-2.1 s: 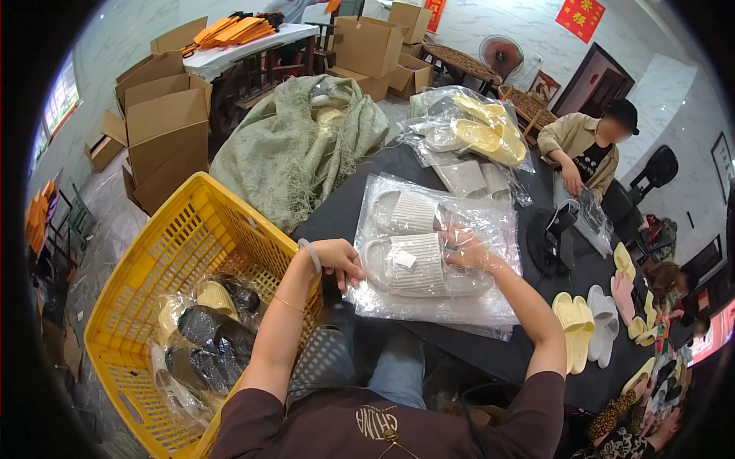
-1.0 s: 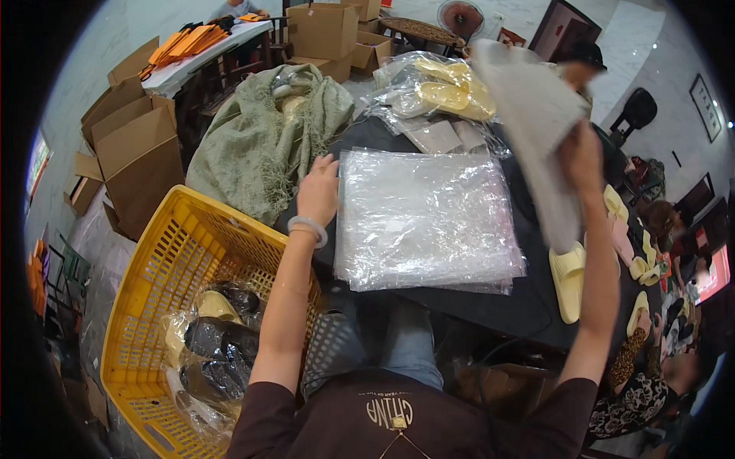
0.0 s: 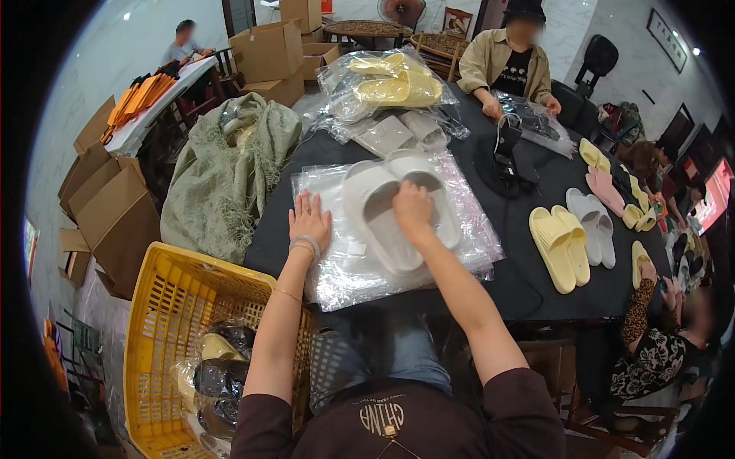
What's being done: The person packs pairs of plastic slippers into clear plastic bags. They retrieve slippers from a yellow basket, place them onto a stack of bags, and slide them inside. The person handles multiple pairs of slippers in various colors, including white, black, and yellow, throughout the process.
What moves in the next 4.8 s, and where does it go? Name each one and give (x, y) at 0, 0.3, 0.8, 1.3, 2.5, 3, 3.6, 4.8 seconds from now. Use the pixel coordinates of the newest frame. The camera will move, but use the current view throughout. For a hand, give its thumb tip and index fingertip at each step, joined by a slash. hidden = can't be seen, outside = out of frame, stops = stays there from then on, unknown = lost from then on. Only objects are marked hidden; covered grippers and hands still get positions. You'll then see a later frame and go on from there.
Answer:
pair of white slippers: (399, 209) (439, 203) stops
left hand: (327, 214)/(315, 194) (325, 213)/(310, 195) (333, 199)/(321, 180) (332, 197)/(309, 181) unknown
right hand: (401, 194)/(406, 190) (442, 190)/(453, 187) (435, 192)/(450, 185) (437, 191)/(449, 186) (429, 194)/(442, 190) (437, 193)/(447, 186) stops

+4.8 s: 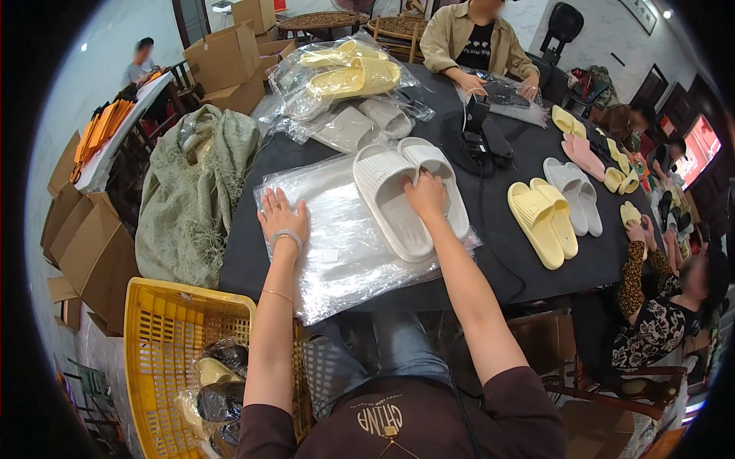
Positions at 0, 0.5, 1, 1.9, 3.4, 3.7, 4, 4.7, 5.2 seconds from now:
pair of white slippers: (409, 196) (409, 197) (410, 197) (410, 195) (416, 220) (416, 220) (413, 219) (345, 228) (429, 179)
right hand: (406, 182)/(418, 174) (406, 182)/(417, 175) (406, 180)/(418, 173) (406, 178)/(417, 172) (413, 202)/(429, 192) (412, 203)/(427, 193) (410, 201)/(425, 192) (340, 211)/(347, 202) (437, 153)/(441, 157)

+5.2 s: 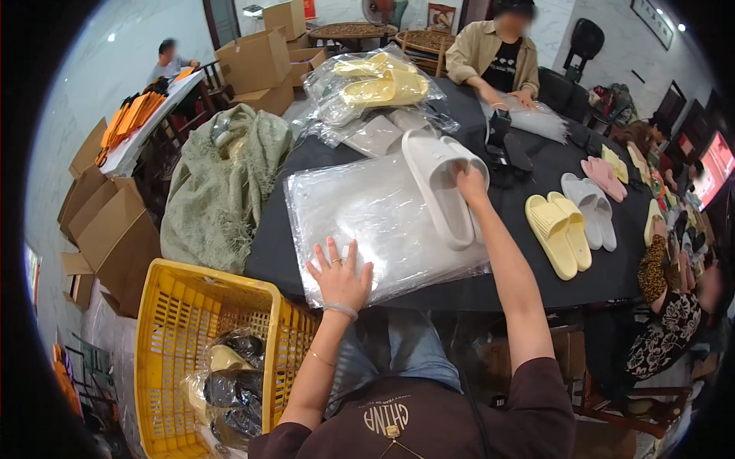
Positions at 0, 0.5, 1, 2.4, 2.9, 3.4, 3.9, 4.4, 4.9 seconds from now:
pair of white slippers: (446, 187) (531, 254) (532, 240) (553, 225) stops
right hand: (453, 162)/(457, 167) (542, 235)/(534, 232) (544, 235)/(546, 228) (557, 217)/(565, 219) stops

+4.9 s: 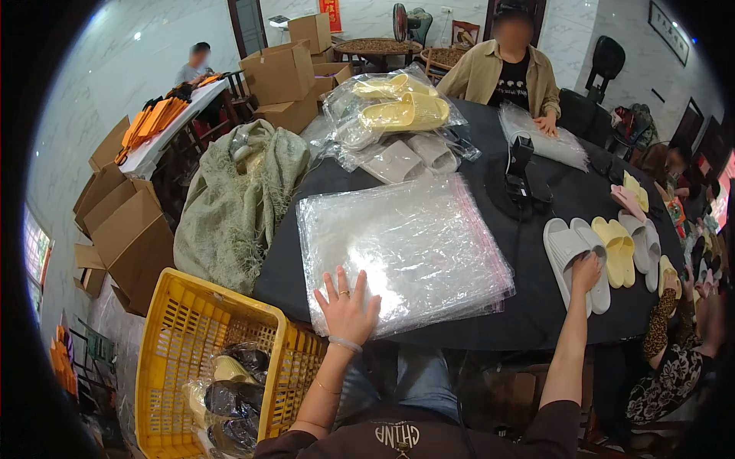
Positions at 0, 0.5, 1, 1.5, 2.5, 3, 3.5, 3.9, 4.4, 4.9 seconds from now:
right hand: (583, 254)/(591, 255) (584, 253)/(590, 256) (583, 254)/(590, 256) (583, 254)/(591, 256) (583, 254)/(590, 257) (585, 255)/(594, 253) (592, 261)/(597, 245) (495, 185)/(490, 171) (396, 224)/(385, 221) (400, 221)/(384, 217)

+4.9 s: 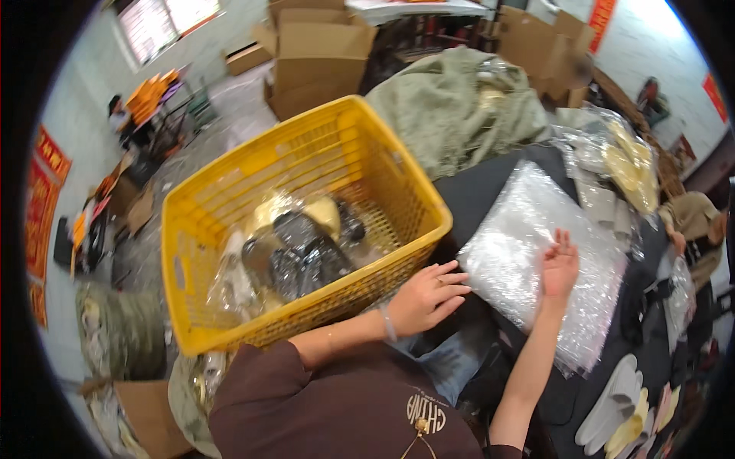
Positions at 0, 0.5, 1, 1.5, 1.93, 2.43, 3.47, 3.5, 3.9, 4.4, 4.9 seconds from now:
pair of black slippers: (299, 255) (299, 255) (296, 251) (290, 245) (304, 242) (343, 249) (312, 178) (311, 172) (428, 110) (614, 242) (561, 270)
clear plastic bag: (299, 257) (299, 257) (294, 253) (288, 245) (301, 240) (339, 248) (302, 176) (300, 169) (425, 105) (597, 232) (548, 266)
left hand: (458, 300)/(466, 288) (282, 245)/(275, 236) (252, 232)/(243, 233) (269, 225)/(269, 223) (278, 211)/(272, 224) (323, 237)/(314, 243) (254, 162)/(264, 174) (251, 155)/(261, 166) (294, 59)/(321, 66) (552, 158)/(555, 170) (540, 224)/(538, 237)
right hand: (573, 246)/(564, 231) (575, 241)/(565, 228) (561, 241)/(555, 228) (560, 240)/(554, 230) (559, 239)/(552, 229) (563, 244)/(558, 233) (566, 242)/(559, 230) (567, 242)/(560, 229) (587, 236)/(587, 224) (624, 286)/(658, 260) (588, 284)/(590, 276)

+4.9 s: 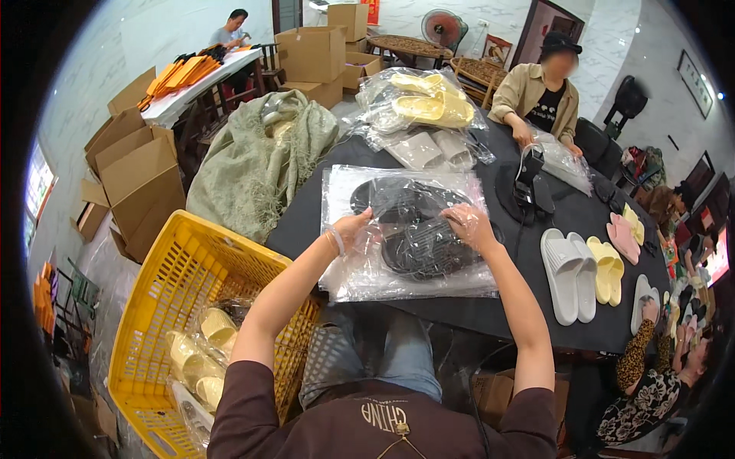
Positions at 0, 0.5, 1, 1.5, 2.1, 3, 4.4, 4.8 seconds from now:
pair of black slippers: (418, 227) (416, 222) (417, 226) (423, 227) (576, 183) (361, 238) (431, 220) (405, 222)
clear plastic bag: (407, 232) (405, 230) (404, 231) (385, 234) (402, 230) (390, 228) stops
left hand: (372, 207)/(381, 218) (370, 205)/(378, 220) (370, 210)/(377, 223) (324, 234)/(321, 245) (343, 235)/(331, 231) (359, 242)/(358, 226) (364, 207)/(352, 187) (358, 210)/(347, 189)
right hand: (449, 219)/(445, 212) (443, 212)/(427, 196) (431, 228)/(415, 205) (439, 217)/(427, 208) (594, 193)/(598, 174) (355, 221)/(370, 217) (434, 208)/(445, 206) (402, 206)/(414, 204)

